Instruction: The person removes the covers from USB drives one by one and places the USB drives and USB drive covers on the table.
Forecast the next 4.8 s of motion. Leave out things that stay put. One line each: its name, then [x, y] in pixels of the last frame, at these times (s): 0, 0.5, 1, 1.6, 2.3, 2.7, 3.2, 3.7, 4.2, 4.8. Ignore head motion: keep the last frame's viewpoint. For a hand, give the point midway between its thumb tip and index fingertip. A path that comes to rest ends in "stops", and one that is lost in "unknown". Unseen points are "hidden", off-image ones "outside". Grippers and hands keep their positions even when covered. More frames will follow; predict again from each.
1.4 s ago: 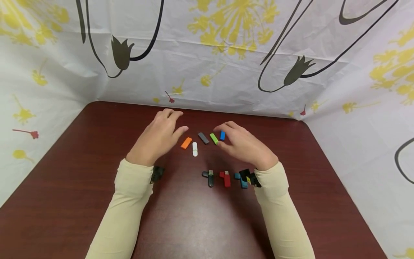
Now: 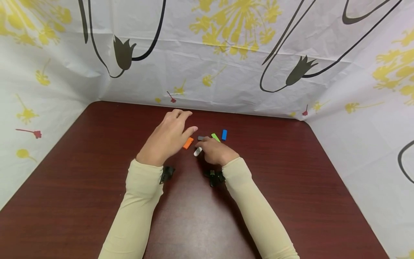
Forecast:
white USB drive: [199, 150] [205, 158] [210, 143] [215, 129] [215, 128] [216, 127] stops
white USB cap: [196, 154] [201, 160] [205, 141] [204, 128] stops
left hand: [197, 122] [198, 122] [200, 124] [210, 130] stops
right hand: [205, 151] [207, 160] [214, 144] [214, 131] [215, 130] [216, 130] [216, 130] [217, 131] stops

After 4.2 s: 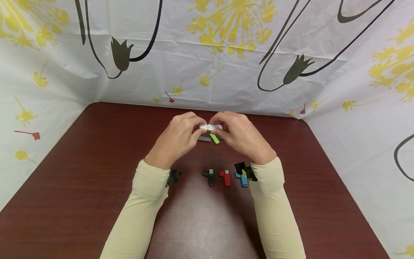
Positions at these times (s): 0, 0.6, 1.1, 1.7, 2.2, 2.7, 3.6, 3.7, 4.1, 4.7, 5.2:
white USB drive: [215, 127] [216, 128] [237, 123] [223, 131] hidden hidden [195, 177] stops
white USB cap: [203, 127] [205, 127] [182, 117] [185, 119] [191, 122] [192, 122] [194, 127] [195, 130] [196, 141] [191, 163] [190, 172]
left hand: [209, 128] [211, 129] [191, 120] [192, 121] [198, 124] [199, 124] [201, 130] [201, 132] [201, 143] [193, 165] [191, 171]
right hand: [215, 130] [217, 131] [237, 125] [228, 133] [202, 163] [197, 176] [205, 166] [209, 159] [227, 139] [239, 131] [242, 130]

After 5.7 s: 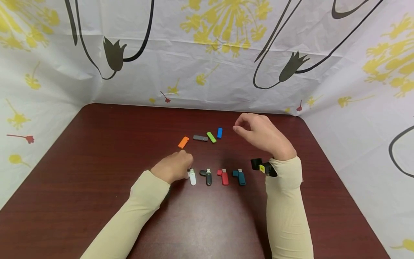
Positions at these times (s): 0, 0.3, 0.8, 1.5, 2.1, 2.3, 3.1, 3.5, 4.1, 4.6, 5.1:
blue USB drive: [220, 132] [220, 132] [220, 132] [220, 132] [218, 136] [220, 137] [228, 138] [229, 139] [229, 144] [222, 135] [219, 133]
blue USB cap: [219, 137] [219, 137] [219, 137] [219, 137] [219, 138] [221, 139] [229, 141] [226, 144] [225, 143] [216, 134] [209, 132]
left hand: [190, 174] [191, 168] [195, 138] [195, 119] [199, 122] [199, 123] unknown
right hand: [239, 129] [239, 129] [235, 123] [225, 122] [225, 135] [227, 136] [233, 138] [232, 139] [235, 144] [226, 137] [221, 135]

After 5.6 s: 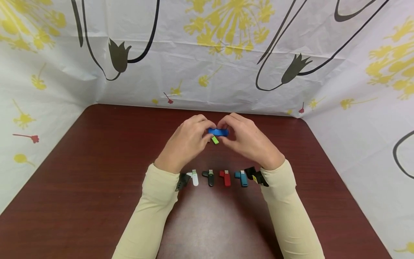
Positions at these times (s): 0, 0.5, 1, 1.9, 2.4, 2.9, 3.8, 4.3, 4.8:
blue USB drive: [221, 132] [223, 132] [225, 133] [242, 140] hidden hidden [242, 160] stops
blue USB cap: [211, 131] [212, 131] [214, 132] [202, 126] [204, 128] [206, 128] [212, 132] [219, 139] [232, 146]
left hand: [218, 133] [220, 134] [219, 132] [209, 128] [210, 129] [212, 131] [219, 135] [225, 143] [237, 149]
right hand: [222, 134] [224, 135] [229, 135] [249, 146] [249, 157] [246, 161] [246, 160] [244, 144] [249, 131]

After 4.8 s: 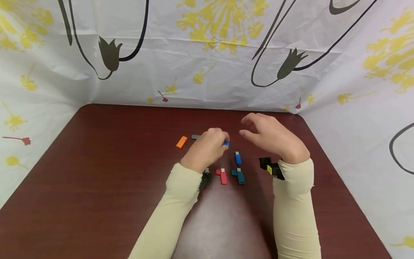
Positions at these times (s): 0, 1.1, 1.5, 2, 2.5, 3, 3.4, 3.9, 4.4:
blue USB cap: [227, 144] hidden hidden [232, 155] stops
lime green USB drive: [209, 135] [209, 135] [209, 135] [209, 135] [209, 135] [209, 135] [208, 134] [211, 138] [216, 144]
left hand: [233, 147] [239, 155] [239, 154] [227, 136] [205, 121] [201, 120] [202, 120] stops
right hand: [245, 129] [247, 130] [248, 130] [247, 130] [235, 126] [211, 127] [210, 135] [212, 138] [220, 142]

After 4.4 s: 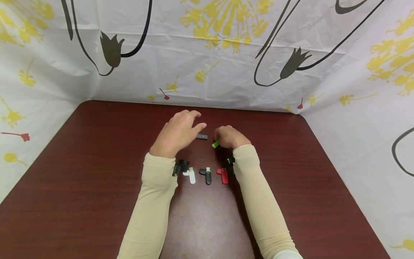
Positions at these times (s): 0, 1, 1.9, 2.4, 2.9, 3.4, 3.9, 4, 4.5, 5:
lime green USB drive: [217, 143] [218, 132] [217, 123] [217, 123] [219, 123] [220, 123] [231, 124] [228, 127] [222, 138] hidden
lime green USB cap: [214, 146] [213, 131] [207, 123] [208, 122] [209, 122] [210, 122] [196, 117] [197, 117] [201, 119] [203, 120]
left hand: [207, 121] [209, 123] [213, 124] [213, 123] [215, 124] [215, 124] [202, 118] [203, 119] [208, 121] [209, 122]
right hand: [222, 141] [224, 133] [218, 125] [219, 125] [222, 125] [223, 125] [235, 126] [232, 129] [230, 144] [226, 154]

